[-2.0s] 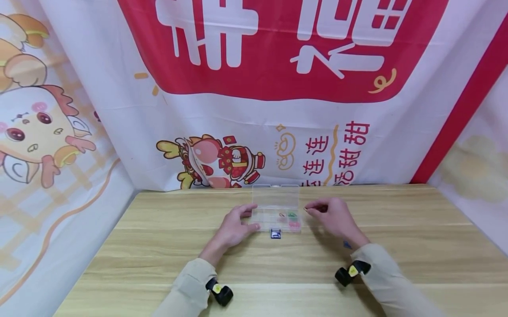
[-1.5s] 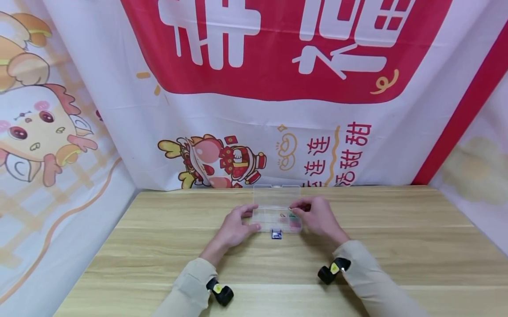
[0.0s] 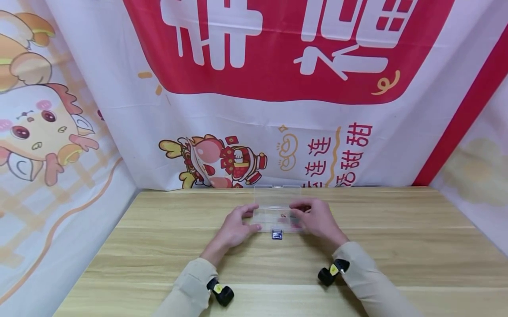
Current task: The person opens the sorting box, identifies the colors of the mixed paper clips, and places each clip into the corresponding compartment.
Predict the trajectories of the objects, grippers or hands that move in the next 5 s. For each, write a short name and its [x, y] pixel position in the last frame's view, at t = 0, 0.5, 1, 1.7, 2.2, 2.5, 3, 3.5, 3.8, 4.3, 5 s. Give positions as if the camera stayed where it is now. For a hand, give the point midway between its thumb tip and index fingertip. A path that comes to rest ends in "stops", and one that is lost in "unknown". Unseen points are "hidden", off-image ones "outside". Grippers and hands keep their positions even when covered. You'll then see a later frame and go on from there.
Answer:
blue paper clip: hidden hidden hidden [348, 243] [347, 235] [340, 227] [312, 214] [288, 215] [281, 218] [280, 221] [283, 226]
right hand: [286, 209] [322, 213] [345, 241] [346, 240] [345, 233] [336, 225] [310, 213] [286, 214] [278, 216] [278, 219] [313, 217]

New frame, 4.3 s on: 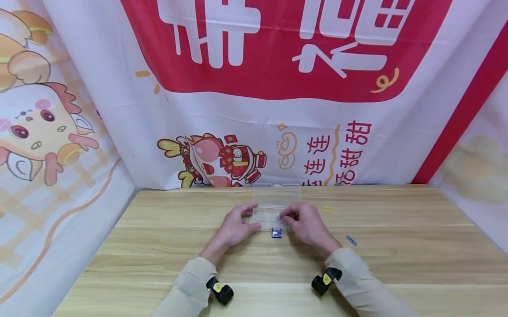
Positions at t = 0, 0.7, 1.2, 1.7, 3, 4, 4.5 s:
blue paper clip: hidden hidden hidden hidden [348, 240] [347, 239] [328, 229]
right hand: [277, 217] [312, 215] [340, 231] [348, 239] [344, 240] [344, 237] [325, 228]

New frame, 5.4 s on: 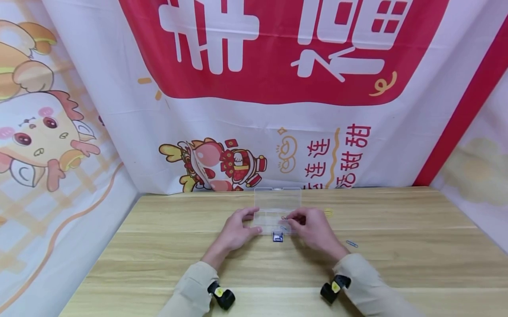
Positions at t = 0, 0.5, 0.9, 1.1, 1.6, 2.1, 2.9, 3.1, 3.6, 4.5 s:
blue paper clip: [352, 244] [352, 244] [352, 244] [352, 244] [352, 244] [352, 244] [346, 243] [346, 244] [346, 245] [320, 232]
right hand: [284, 221] [278, 223] [290, 223] [306, 224] [338, 236] [344, 243] [343, 242] [343, 242] [342, 245] [316, 231]

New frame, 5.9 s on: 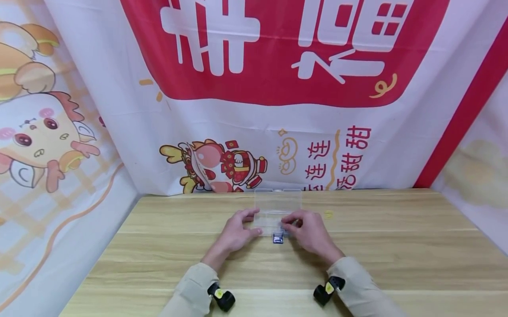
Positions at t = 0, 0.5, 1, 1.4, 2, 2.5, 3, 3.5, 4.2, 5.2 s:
yellow paper clip: hidden hidden hidden hidden hidden hidden [329, 213] [322, 208] [293, 209] [272, 213]
right hand: [278, 224] [301, 206] [325, 202] [325, 211] [324, 216] [325, 215] [327, 210] [321, 208] [291, 208] [268, 214]

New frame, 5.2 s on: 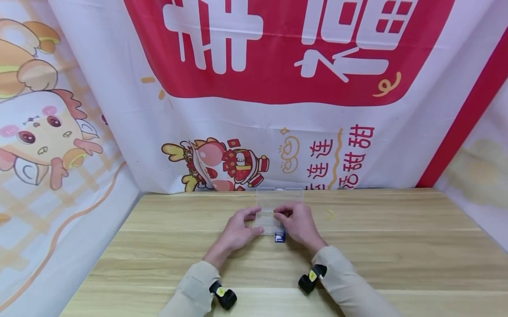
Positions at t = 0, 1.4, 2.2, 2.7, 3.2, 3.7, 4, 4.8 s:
yellow paper clip: hidden hidden hidden hidden [331, 212] [329, 213] [330, 213] [302, 206]
right hand: [270, 213] [324, 206] [325, 209] [327, 209] [327, 210] [327, 212] [326, 212] [299, 204]

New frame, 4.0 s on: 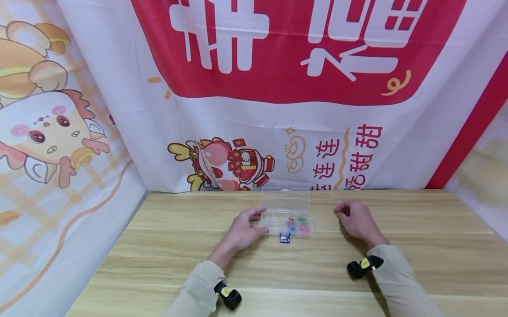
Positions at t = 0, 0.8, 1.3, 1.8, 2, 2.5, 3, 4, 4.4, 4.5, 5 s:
yellow paper clip: [336, 214] [308, 207] [281, 211] [279, 214] [278, 214] hidden hidden hidden hidden hidden hidden
right hand: [332, 212] [305, 205] [279, 212] [276, 214] [275, 214] [279, 211] [308, 209] [337, 220] [334, 220] stops

